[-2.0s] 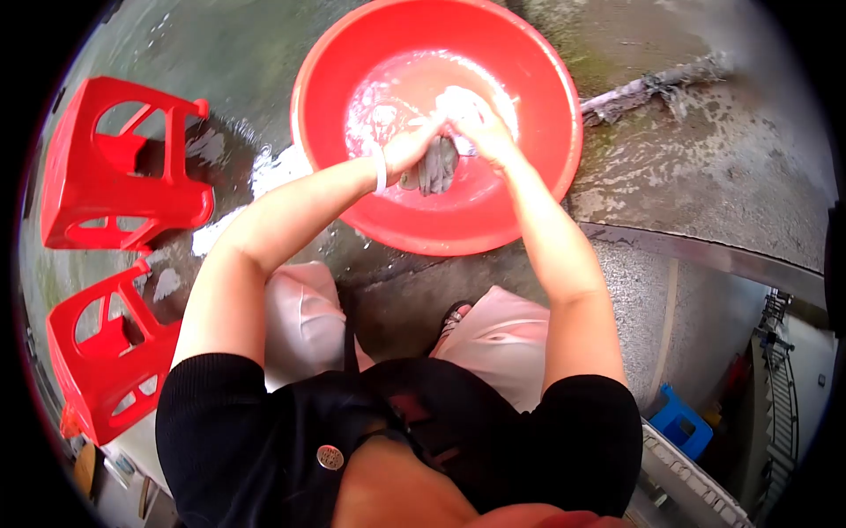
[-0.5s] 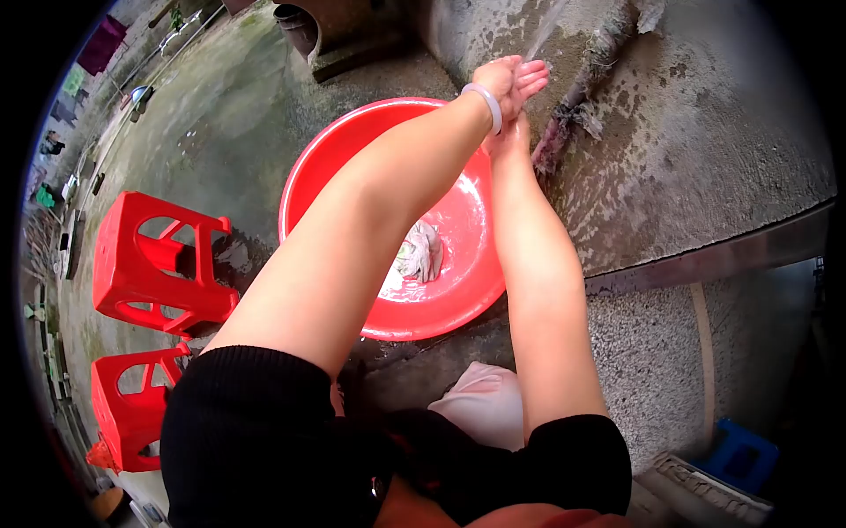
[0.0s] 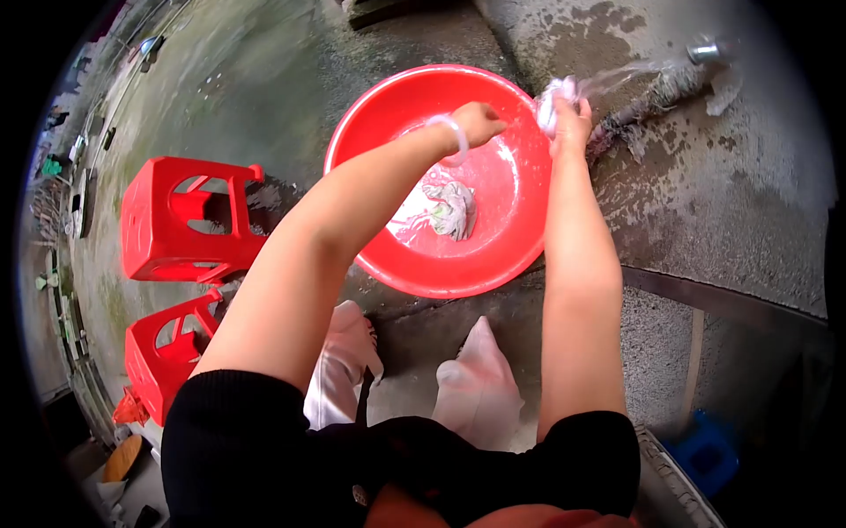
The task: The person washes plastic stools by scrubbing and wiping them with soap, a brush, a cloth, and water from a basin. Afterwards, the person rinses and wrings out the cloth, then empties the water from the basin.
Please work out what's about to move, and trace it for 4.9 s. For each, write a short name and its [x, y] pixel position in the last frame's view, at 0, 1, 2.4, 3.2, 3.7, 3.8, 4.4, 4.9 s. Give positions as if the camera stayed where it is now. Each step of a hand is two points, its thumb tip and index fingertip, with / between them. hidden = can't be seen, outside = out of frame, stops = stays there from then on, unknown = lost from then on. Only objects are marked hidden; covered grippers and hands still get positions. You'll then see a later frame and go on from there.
red plastic stool: [189, 220] [189, 220] [189, 220] [191, 227] [191, 239] [200, 240] [160, 205] [247, 133]
left hand: [501, 126]/[490, 117] [190, 381]/[193, 379] [168, 391]/[175, 393] [143, 244]/[166, 254] [121, 253]/[137, 249] [119, 254]/[137, 247] unknown

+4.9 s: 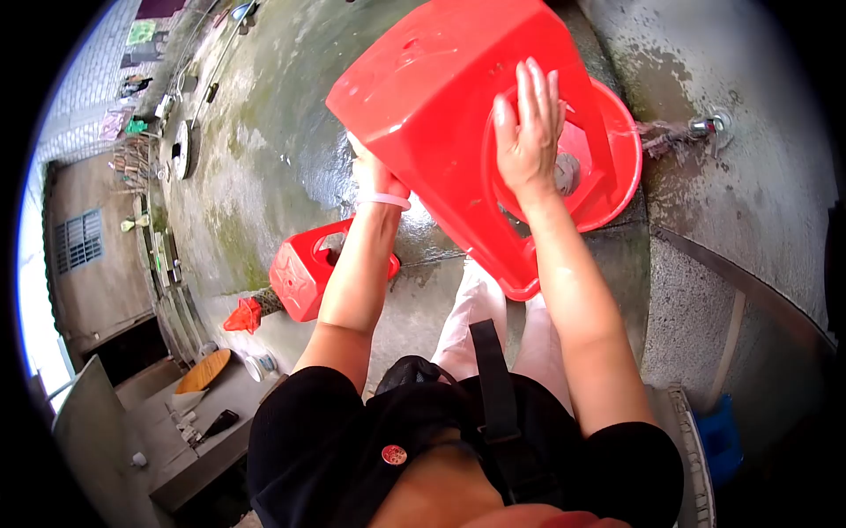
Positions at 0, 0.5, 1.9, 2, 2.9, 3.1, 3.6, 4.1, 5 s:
red plastic stool: [469, 125] [509, 123] [484, 147] [491, 146] [504, 140] [513, 153] [539, 150] [530, 145] [519, 158]
left hand: [350, 127]/[385, 116] [398, 107]/[432, 96] [417, 158]/[435, 147] [424, 155]/[445, 144] [455, 153]/[472, 147] [460, 155]/[480, 150] [511, 135]/[508, 151] [494, 128]/[496, 138] [499, 152]/[486, 141]
right hand: [492, 100]/[521, 64] [543, 80]/[560, 55] [483, 103]/[514, 85] [483, 117]/[516, 90] [573, 25]/[567, 24] [645, 20]/[641, 13] [685, 106]/[675, 90] [564, 168]/[582, 145] [658, 113]/[657, 109]

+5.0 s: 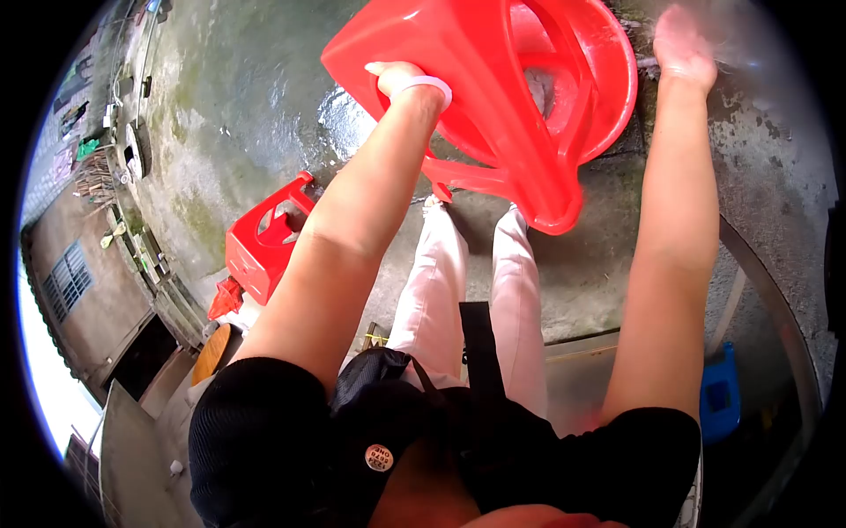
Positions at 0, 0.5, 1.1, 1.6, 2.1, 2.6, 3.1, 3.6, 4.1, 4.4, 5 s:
red plastic stool: [463, 86] [471, 70] [460, 73] [451, 81] [453, 87] [453, 87] [451, 61] [535, 69] [567, 87] [572, 107] [582, 96]
left hand: [416, 91]/[396, 78] [428, 83]/[410, 64] [381, 94]/[408, 89] [381, 94]/[401, 90] [385, 94]/[417, 86] [376, 104]/[406, 88] [345, 47]/[374, 30] [514, 23]/[522, 42] [555, 54]/[553, 77] [602, 102]/[580, 112] [629, 130]/[593, 113]
right hand: [670, 23]/[666, 16] [667, 50]/[650, 28] outside outside [409, 86]/[416, 47] [686, 43]/[673, 21] [432, 4]/outside [688, 40]/[670, 19] [646, 63]/[660, 58] [666, 142]/[670, 143] [632, 190]/[628, 186]

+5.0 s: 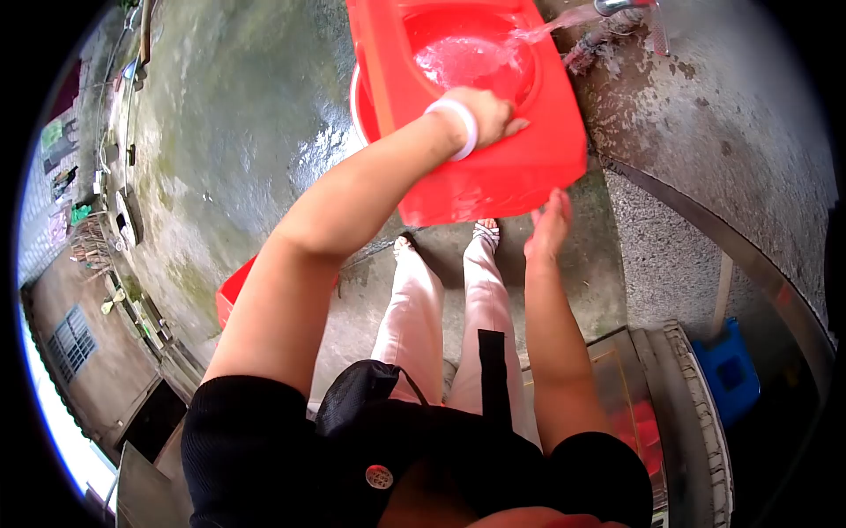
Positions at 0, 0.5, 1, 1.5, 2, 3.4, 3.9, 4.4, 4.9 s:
red plastic stool: [473, 112] [441, 137] [409, 116] [443, 115] [440, 120] [443, 120] [425, 125] [420, 121] [422, 129]
left hand: [525, 128]/[492, 124] [482, 183]/[458, 167] [494, 185]/[501, 168] [477, 140]/[490, 113] [441, 43]/[483, 27] [491, 130]/[473, 78] [485, 131]/[462, 96] [483, 125]/[464, 98] [463, 108]/[459, 84]
right hand: [560, 188]/[562, 186] [523, 149]/[548, 149] [523, 89]/[503, 103] [531, 59]/[530, 64] [438, 64]/[465, 36] [547, 89]/[522, 93] [575, 2]/outside [578, 8]/outside [393, 110]/[387, 92]

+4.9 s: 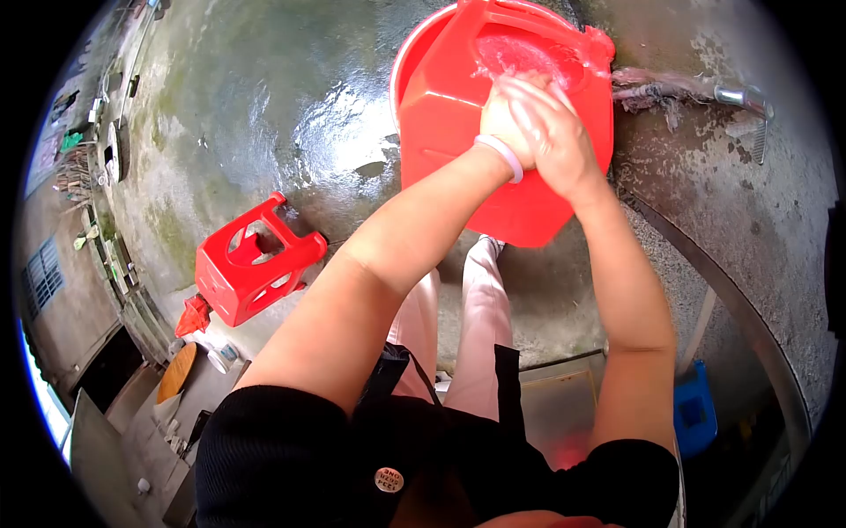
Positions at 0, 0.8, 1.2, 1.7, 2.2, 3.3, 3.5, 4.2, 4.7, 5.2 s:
red plastic stool: [506, 129] [500, 144] [495, 153] [494, 160] [494, 148] [494, 131] [493, 132] [505, 145] [546, 152] [535, 158]
left hand: [557, 124]/[556, 98] [405, 102]/[429, 116] [424, 100]/[432, 130] [426, 105]/[430, 131] [460, 114]/[457, 144] [539, 101]/[525, 93] [467, 99]/[447, 63] [525, 114]/[489, 74] [607, 108]/[564, 74] [548, 148]/[521, 142]
right hand: [520, 108]/[507, 83] [584, 137]/[589, 136] [524, 190]/[559, 172] [500, 195]/[530, 164] [478, 156]/[511, 86] [548, 132]/[558, 114] [556, 125]/[562, 113] [621, 180]/[619, 169] [624, 77]/[605, 72] [605, 137]/[604, 130]

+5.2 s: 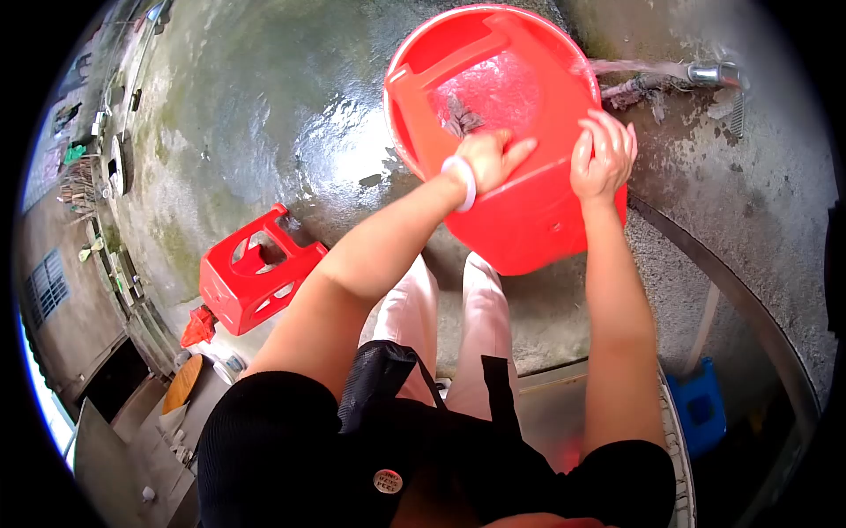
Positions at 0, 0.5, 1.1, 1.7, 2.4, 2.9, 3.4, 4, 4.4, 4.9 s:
red plastic stool: [518, 156] [516, 149] [507, 152] [504, 149] [503, 176] [285, 184] [216, 182] [244, 194] [223, 205] [225, 198]
left hand: [531, 145]/[506, 142] [543, 156]/[525, 169] [542, 154]/[523, 169] [538, 156]/[527, 160] [474, 154]/[483, 172] [250, 177]/[274, 197] [179, 182]/[182, 178] [219, 233]/[224, 212] [202, 241]/[196, 219] [218, 233]/[217, 217]
right hand: [585, 130]/[584, 123] [682, 88]/[660, 67] [659, 85]/[641, 66] [480, 79]/[478, 68] [616, 263]/[596, 247] [556, 190]/[553, 175] [360, 191]/[375, 183] [319, 201]/[330, 166] [286, 200]/[303, 171] [281, 159]/[299, 124]

